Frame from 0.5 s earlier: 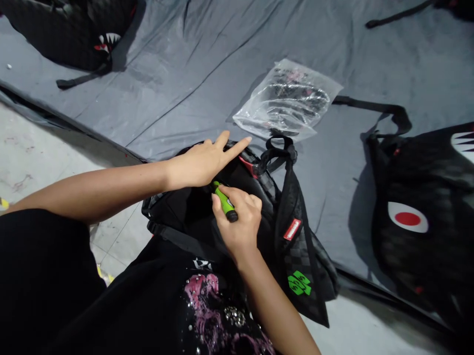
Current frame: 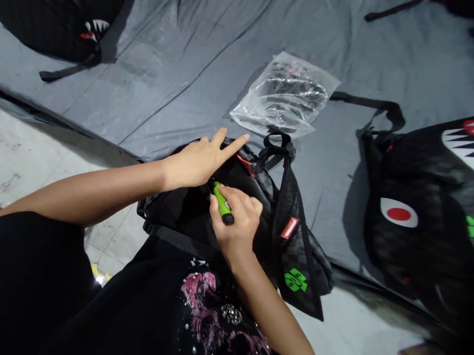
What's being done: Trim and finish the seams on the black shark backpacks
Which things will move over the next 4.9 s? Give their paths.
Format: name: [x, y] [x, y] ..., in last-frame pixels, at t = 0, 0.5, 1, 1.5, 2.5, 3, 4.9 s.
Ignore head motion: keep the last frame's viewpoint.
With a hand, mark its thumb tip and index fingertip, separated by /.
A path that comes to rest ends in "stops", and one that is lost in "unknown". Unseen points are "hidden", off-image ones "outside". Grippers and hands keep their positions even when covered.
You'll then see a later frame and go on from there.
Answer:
black checkered shark backpack: [237, 222] [236, 220] [234, 221] [235, 225] [237, 206] [242, 209] [214, 221]
green pen-shaped tool: [222, 202] [221, 200] [222, 201] [223, 201] [284, 165] [302, 155] [202, 173]
left hand: [208, 169]/[248, 135] [207, 168]/[247, 135] [205, 167]/[246, 135] [204, 165]/[245, 135] [201, 163]/[241, 134] [201, 163]/[239, 133] [193, 186]/[190, 154]
right hand: [214, 196]/[215, 190] [212, 194]/[212, 189] [211, 194]/[212, 188] [214, 193]/[213, 187] [305, 154]/[300, 151] [305, 149]/[309, 143] [206, 177]/[197, 170]

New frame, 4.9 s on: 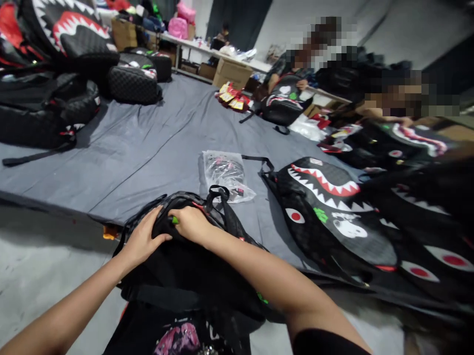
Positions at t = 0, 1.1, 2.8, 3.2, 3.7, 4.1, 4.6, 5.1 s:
black checkered shark backpack: [191, 258] hidden [291, 146] stops
black checkered shark backpack: [330, 217] [330, 217] [212, 242] [213, 231] [198, 223] [194, 219] [189, 213] [188, 211]
green pen-shaped tool: [175, 220] [347, 184] [307, 329] [257, 260] [267, 264] [279, 258] [276, 241] [277, 235]
right hand: [178, 223]/[170, 219] [333, 184]/[328, 161] [325, 295]/[298, 289] [258, 260]/[264, 237] [255, 256]/[271, 249] [269, 250]/[274, 241] [270, 232]/[263, 233] [269, 226]/[261, 229]

